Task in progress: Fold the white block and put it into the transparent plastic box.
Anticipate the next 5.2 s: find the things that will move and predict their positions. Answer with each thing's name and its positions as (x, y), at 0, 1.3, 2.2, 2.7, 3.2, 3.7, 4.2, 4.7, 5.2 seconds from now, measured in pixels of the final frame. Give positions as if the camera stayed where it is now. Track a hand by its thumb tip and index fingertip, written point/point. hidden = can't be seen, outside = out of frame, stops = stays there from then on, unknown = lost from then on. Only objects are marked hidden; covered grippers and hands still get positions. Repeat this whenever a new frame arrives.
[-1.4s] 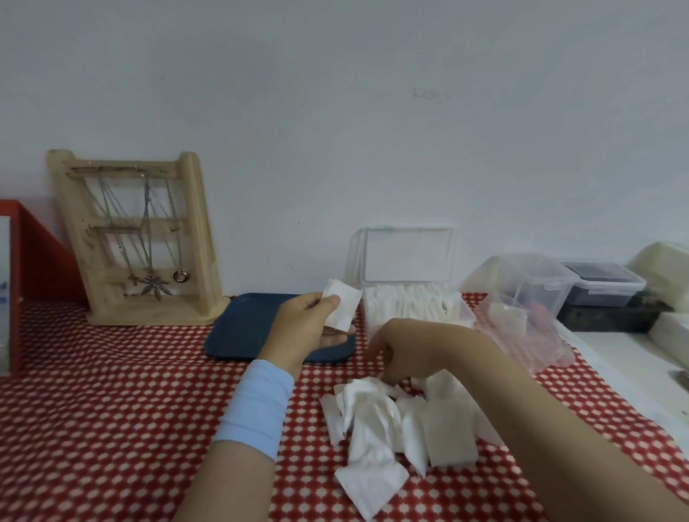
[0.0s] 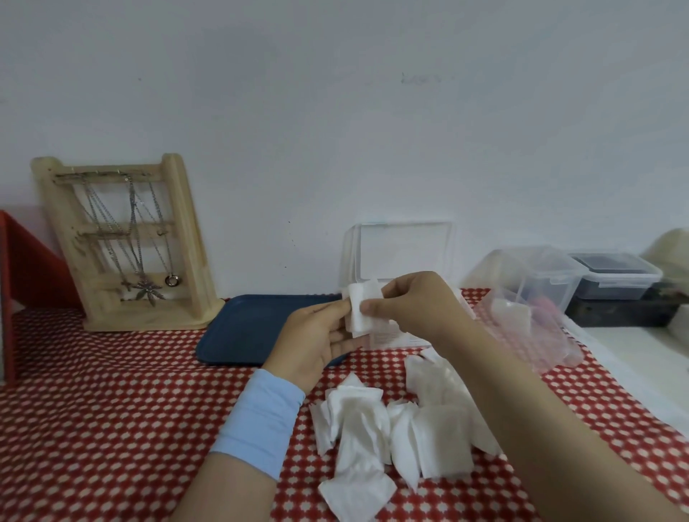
stack of white cotton pads: (364, 309) (338, 312) (341, 311) (359, 316) (360, 313) (355, 319) (358, 313) (322, 308) (338, 310)
white cotton pad: hidden (374, 330) (373, 299) (362, 312) (361, 312) (356, 301) (359, 312) hidden hidden
white cotton pad: hidden (373, 385) (373, 385) (373, 385) (373, 385) (373, 385) (373, 385) (374, 386) (380, 316)
left hand: (352, 299)/(365, 301) (330, 305)/(337, 309) (340, 303)/(344, 302) (349, 300)/(366, 305) (354, 307)/(365, 305) (354, 313)/(359, 310) (347, 296)/(364, 302) (315, 307)/(322, 303) (330, 301)/(340, 303)
right hand: (361, 306)/(379, 311) (385, 312)/(370, 316) (380, 291)/(378, 291) (376, 310)/(371, 302) (380, 307)/(373, 301) (368, 299)/(359, 296) (374, 303)/(367, 302) (369, 385)/(351, 369) (378, 317)/(377, 316)

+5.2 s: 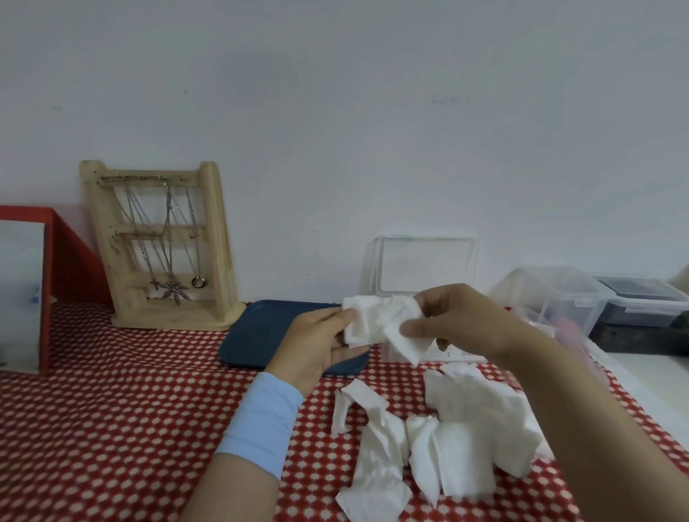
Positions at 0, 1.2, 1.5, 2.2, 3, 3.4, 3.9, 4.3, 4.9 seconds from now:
stack of white cotton pads: (361, 320) (373, 334) (370, 329) (363, 331) (366, 328) (381, 330) (378, 322) (328, 321) (368, 325)
white cotton pad: (405, 328) (392, 334) (404, 314) (384, 335) (407, 301) (394, 318) (378, 321) hidden hidden
white cotton pad: (365, 395) (365, 395) (365, 395) (365, 395) (365, 395) (365, 395) (365, 395) (356, 395) (374, 321)
left hand: (354, 311)/(363, 314) (370, 310)/(382, 314) (365, 306)/(372, 312) (362, 305)/(370, 313) (366, 330)/(369, 318) (379, 322)/(390, 318) (372, 320)/(377, 313) (328, 322)/(326, 311) (354, 316)/(362, 315)
right hand: (402, 329)/(401, 329) (378, 329)/(377, 321) (401, 302)/(408, 299) (372, 357)/(354, 323) (408, 273)/(390, 276) (381, 297)/(384, 295) (388, 304)/(387, 315) (353, 405)/(365, 387) (371, 311)/(380, 318)

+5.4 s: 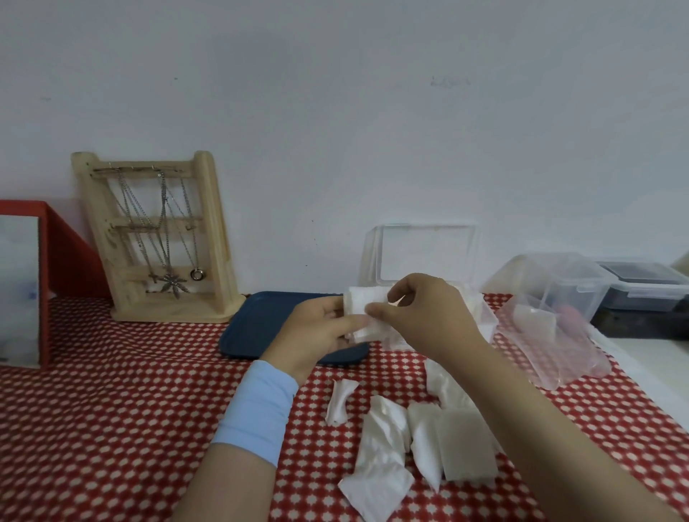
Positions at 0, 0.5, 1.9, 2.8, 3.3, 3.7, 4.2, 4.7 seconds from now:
stack of white cotton pads: (368, 313) (312, 300) (376, 309) (458, 250) (491, 256) (452, 258) (406, 303) (391, 307)
white cotton pad: (341, 401) (340, 413) (377, 307) hidden hidden hidden hidden hidden
left hand: (364, 319)/(365, 306) (306, 307)/(305, 292) (361, 284)/(377, 295) (405, 265)/(408, 255) (471, 294)/(474, 294) (409, 280)/(418, 279) (382, 301)/(390, 278) (375, 304)/(387, 286)
right hand: (370, 301)/(390, 299) (338, 401)/(311, 395) (376, 300)/(389, 280) (466, 245)/(463, 249) (497, 250)/(495, 258) (459, 254)/(461, 264) (420, 300)/(435, 299) (389, 306)/(410, 308)

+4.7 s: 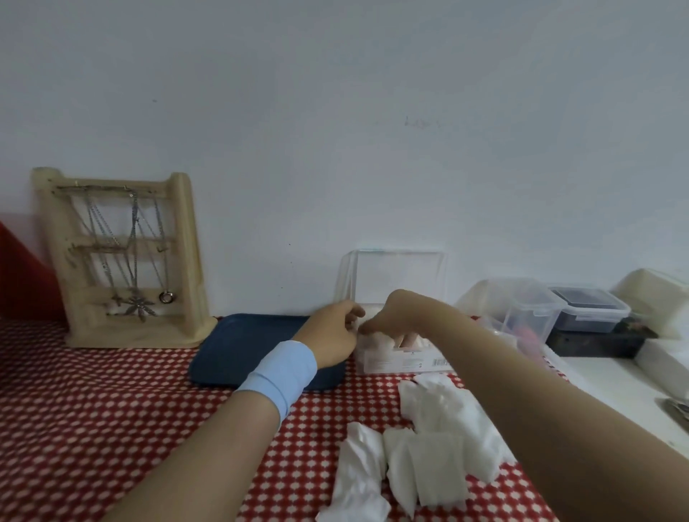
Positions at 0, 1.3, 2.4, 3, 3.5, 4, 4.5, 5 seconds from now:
stack of white cotton pads: hidden hidden (350, 366) (357, 364) (364, 363) (356, 350) (363, 371) (318, 352)
left hand: (350, 328)/(362, 309) (386, 336)/(396, 324) (341, 354)/(347, 366) (349, 381)/(355, 361) (351, 382)/(359, 359) (350, 378)/(353, 355) (349, 386)/(362, 370) (314, 352)/(317, 348)
right hand: (365, 330)/(385, 332) (417, 332)/(402, 329) (353, 360)/(368, 373) (355, 354)/(339, 341) (354, 362)/(355, 336) (361, 347)/(362, 329) (356, 367)/(348, 327) (359, 432)/(388, 420)

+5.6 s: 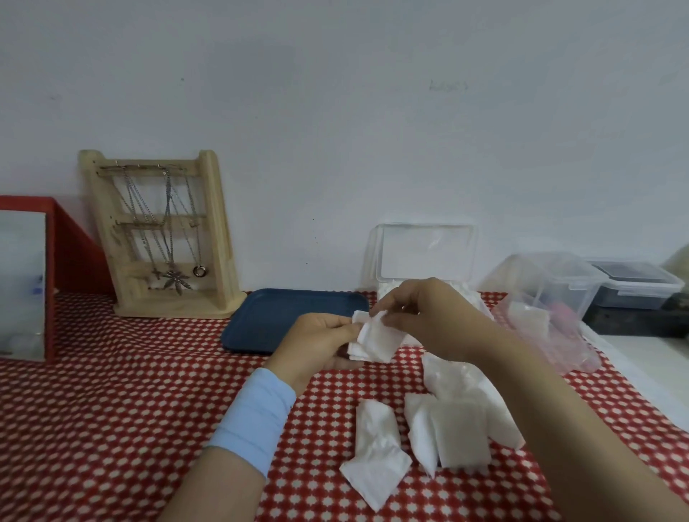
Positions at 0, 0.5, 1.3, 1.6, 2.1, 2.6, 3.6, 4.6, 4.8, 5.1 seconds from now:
stack of white cotton pads: (361, 337) (377, 345) (370, 321) (361, 326) (344, 321) (370, 337) (340, 321) (369, 328) (377, 327) (364, 331)
white cotton pad: (377, 426) (377, 426) (377, 426) (377, 426) (366, 391) (379, 336) hidden hidden hidden hidden
white cotton pad: (376, 477) (376, 477) (376, 477) (376, 477) (376, 477) (376, 477) (376, 484) (374, 324) (379, 327) hidden
left hand: (366, 327)/(372, 332) (368, 334)/(382, 343) (364, 326)/(373, 317) (361, 350)/(359, 323) (343, 325)/(346, 316) (365, 328)/(374, 336) (341, 328)/(344, 317) (360, 320)/(371, 322) (362, 301)/(378, 317) (368, 341)/(367, 329)
right hand: (384, 314)/(370, 314) (377, 325)/(362, 302) (367, 317)/(391, 322) (368, 325)/(379, 324) (360, 383)/(373, 373) (370, 327)/(365, 314) (372, 475)/(337, 455) (372, 321)/(383, 324) (377, 323)/(390, 320) (402, 335)/(391, 312)

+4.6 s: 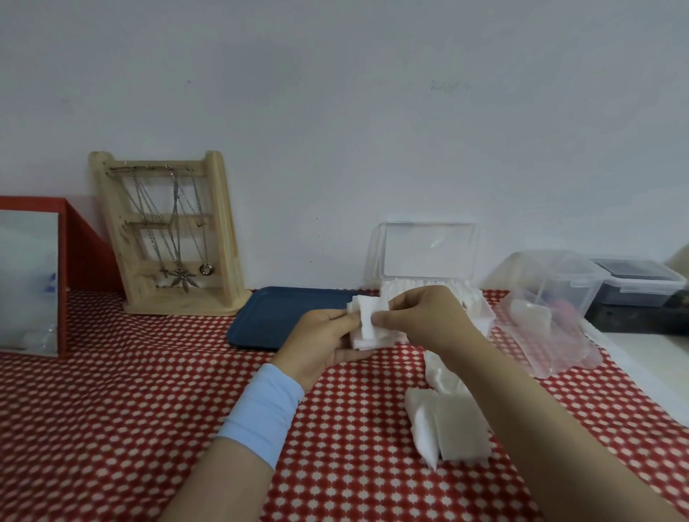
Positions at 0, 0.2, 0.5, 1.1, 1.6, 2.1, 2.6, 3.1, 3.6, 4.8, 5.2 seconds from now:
stack of white cotton pads: (371, 324) (379, 323) (366, 328) (354, 334) (397, 314) (407, 289) (438, 276) (424, 295) (402, 303) hidden hidden
white cotton pad: (423, 425) (423, 425) (423, 425) (402, 333) (401, 314) hidden hidden hidden hidden hidden hidden
white cotton pad: hidden hidden hidden (392, 402) (392, 402) (392, 402) (392, 402) (392, 402) (392, 402) (393, 406) (402, 359)
left hand: (362, 316)/(373, 319) (364, 298)/(380, 314) (370, 337)/(369, 325) (357, 329)/(362, 330) (389, 311)/(396, 313) (397, 265)/(408, 285) (431, 270)/(414, 245) (398, 302)/(402, 305) (408, 305)/(406, 297) (395, 396)/(370, 399) (394, 346)/(401, 347)
right hand: (374, 318)/(385, 320) (379, 319)/(391, 316) (403, 330)/(393, 308) (405, 316)/(401, 311) (405, 306)/(411, 308) (412, 280)/(418, 272) (427, 262)/(438, 270) (424, 301)/(431, 299) (410, 306)/(427, 301) (391, 406)/(396, 389) (416, 362)/(415, 359)

